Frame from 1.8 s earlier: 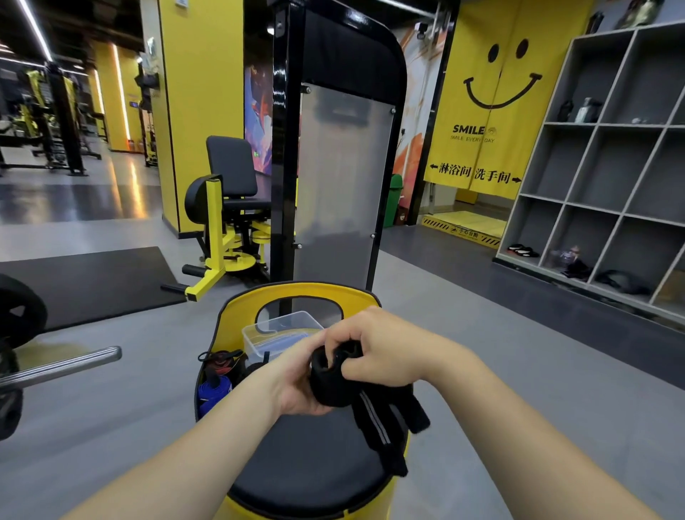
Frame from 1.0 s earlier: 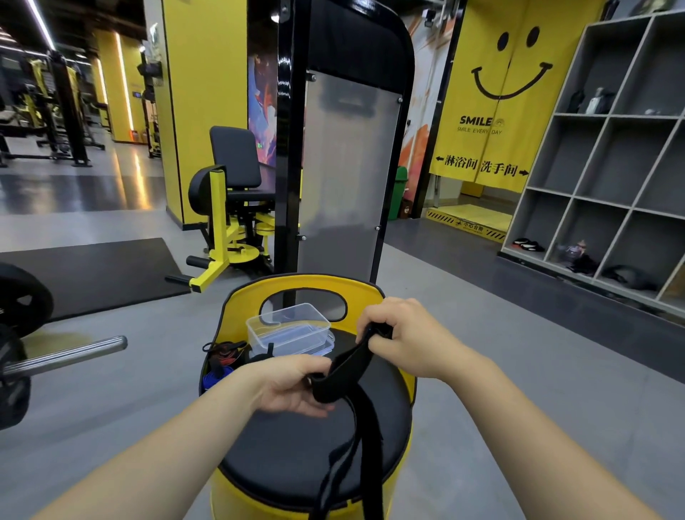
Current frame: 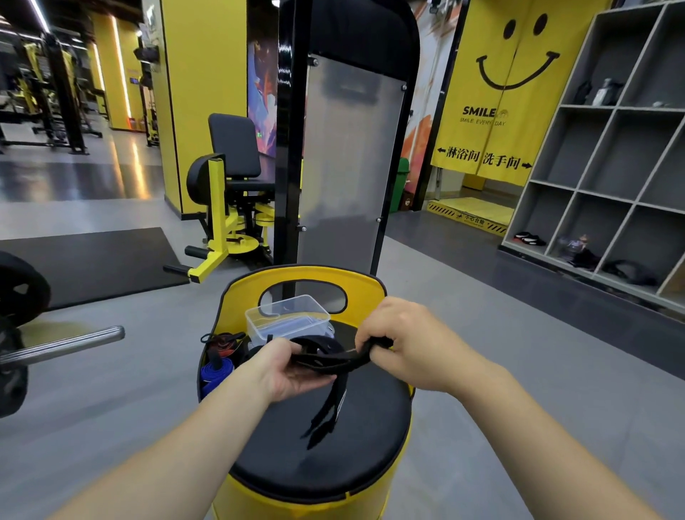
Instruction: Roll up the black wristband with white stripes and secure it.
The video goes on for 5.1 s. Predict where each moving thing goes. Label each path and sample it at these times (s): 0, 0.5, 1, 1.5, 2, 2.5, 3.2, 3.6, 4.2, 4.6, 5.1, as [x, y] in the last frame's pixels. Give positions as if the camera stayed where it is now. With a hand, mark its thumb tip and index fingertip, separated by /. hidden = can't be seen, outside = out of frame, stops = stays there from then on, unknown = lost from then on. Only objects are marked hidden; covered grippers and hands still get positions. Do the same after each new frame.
black wristband with white stripes: [330, 362] [328, 341] [337, 339] [336, 362] [331, 370] [321, 381] [317, 397] stops
left hand: [298, 355]/[315, 357] [299, 313]/[310, 320] [316, 297]/[322, 301] [326, 319]/[334, 330] [319, 335]/[328, 346] [313, 422]/[305, 435] [307, 444]/[309, 447] [320, 446]/[323, 441] [315, 457]/[317, 446] [312, 450]/[313, 454] [312, 466]/[317, 457]
right hand: [379, 346]/[357, 352] [394, 378]/[378, 388] [380, 401]/[358, 402] [357, 432]/[345, 443] [344, 454]/[335, 461] [330, 480]/[323, 459] [334, 449]/[332, 453] [337, 454]/[341, 442] [337, 452]/[341, 445] [336, 457]/[340, 446] [334, 459]/[338, 455]

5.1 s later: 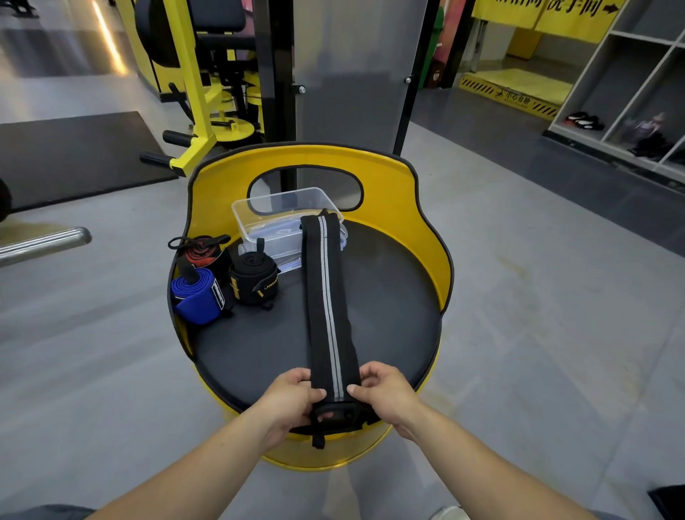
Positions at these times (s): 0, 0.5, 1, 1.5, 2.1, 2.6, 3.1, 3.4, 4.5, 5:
left hand: [320, 396]/[326, 385] [321, 395]/[320, 370] [322, 398]/[313, 371] [332, 386]/[334, 390] [316, 387]/[314, 386] [315, 386]/[314, 383] [327, 393]/[334, 377] [323, 395]/[332, 383] [324, 388]/[328, 380] [319, 377]/[320, 377]
right hand: [347, 389]/[352, 383] [344, 392]/[356, 380] [336, 415]/[347, 384] [349, 399]/[346, 390] [346, 387]/[346, 387] [336, 401]/[335, 380] [340, 388]/[334, 374] [343, 391]/[343, 380] [341, 394]/[341, 381] [343, 372]/[344, 369]

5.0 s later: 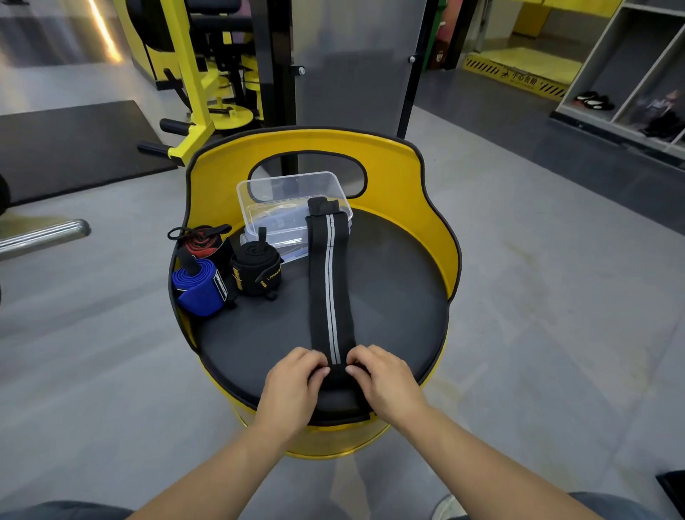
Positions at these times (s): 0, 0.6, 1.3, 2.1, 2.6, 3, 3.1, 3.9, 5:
left hand: [325, 368]/[326, 368] [327, 366]/[325, 354] [325, 360]/[329, 347] [330, 369]/[331, 350] [331, 369]/[332, 354] [327, 347]/[327, 340] [328, 347]/[328, 337] [341, 353]/[341, 335] [343, 344]/[343, 332]
right hand: [350, 362]/[351, 360] [351, 374]/[347, 348] [349, 375]/[342, 348] [350, 372]/[346, 343] [350, 370]/[346, 347] [349, 357]/[350, 337] [346, 365]/[349, 338] [340, 281]/[344, 276] [339, 240]/[331, 230]

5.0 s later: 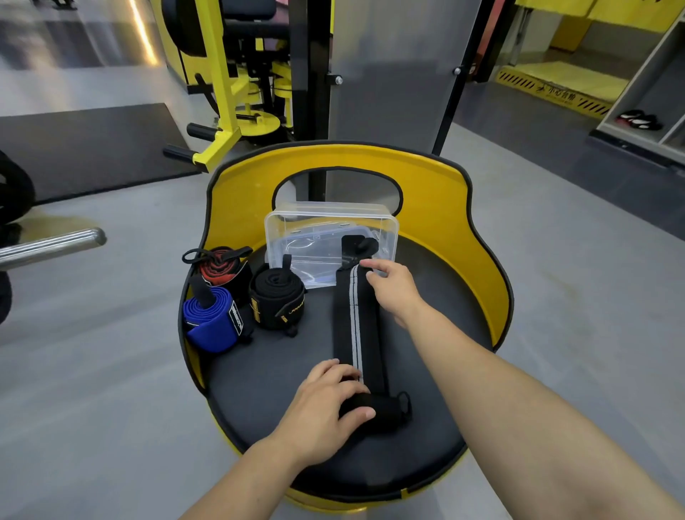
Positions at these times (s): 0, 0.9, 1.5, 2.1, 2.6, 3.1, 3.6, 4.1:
black wristband with white stripes: [360, 338] [363, 343] [404, 357] [387, 358] [390, 364] [387, 355] [395, 360] [394, 360]
clear plastic container: [331, 241] [331, 241] [338, 219] stops
left hand: [374, 404]/[372, 385] [373, 413]/[373, 390] [406, 443]/[402, 419] [397, 418]/[392, 402] [397, 436]/[390, 412] [386, 427]/[382, 391] [384, 438]/[392, 399] [388, 417]/[383, 385]
right hand: [371, 272]/[363, 259] [366, 288]/[369, 290] [421, 304]/[417, 301] [413, 331]/[409, 321] [412, 442]/[407, 407] [410, 420]/[408, 392] [412, 433]/[411, 394] [413, 415]/[408, 390]

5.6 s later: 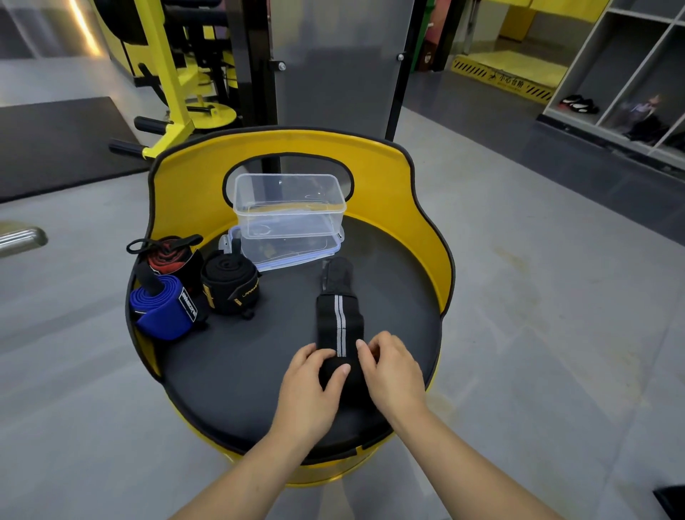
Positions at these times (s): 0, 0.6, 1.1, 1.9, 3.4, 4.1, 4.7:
black wristband with white stripes: [340, 338] [346, 337] [347, 336] [348, 346] [339, 319] [344, 315] [331, 318]
left hand: [343, 362]/[332, 344] [345, 364]/[328, 341] [346, 363]/[328, 329] [339, 350]/[331, 341] [337, 359]/[320, 284] [340, 349]/[331, 307] [334, 326]/[321, 312]
right hand: [363, 338]/[370, 355] [358, 367]/[365, 343] [361, 347]/[361, 331] [361, 346]/[367, 348] [367, 284]/[353, 290] [357, 270]/[361, 261] [347, 260]/[360, 256]

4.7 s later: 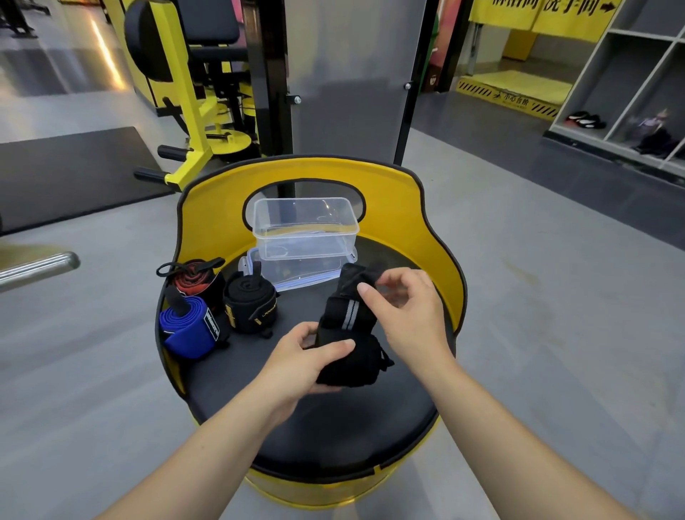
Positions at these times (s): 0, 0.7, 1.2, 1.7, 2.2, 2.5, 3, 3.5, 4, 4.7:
black wristband with white stripes: [349, 338] [351, 338] [347, 333] [344, 339] [335, 335] [313, 320] [320, 315] [322, 314] [335, 326] [334, 323]
left hand: [352, 345]/[339, 332] [359, 353]/[349, 324] [351, 346]/[340, 323] [348, 351]/[339, 327] [336, 333]/[327, 328] [309, 323]/[317, 320] [308, 315]/[317, 317] [313, 316]/[320, 316] [323, 318]/[334, 332] [321, 327]/[334, 316]
right hand: [364, 282]/[376, 278] [382, 276]/[391, 272] [382, 279]/[384, 264] [386, 277]/[381, 274] [363, 285]/[359, 285] [336, 344]/[328, 338] [346, 342]/[336, 338] [339, 321]/[342, 321] [338, 341]/[336, 297] [354, 309]/[355, 286]

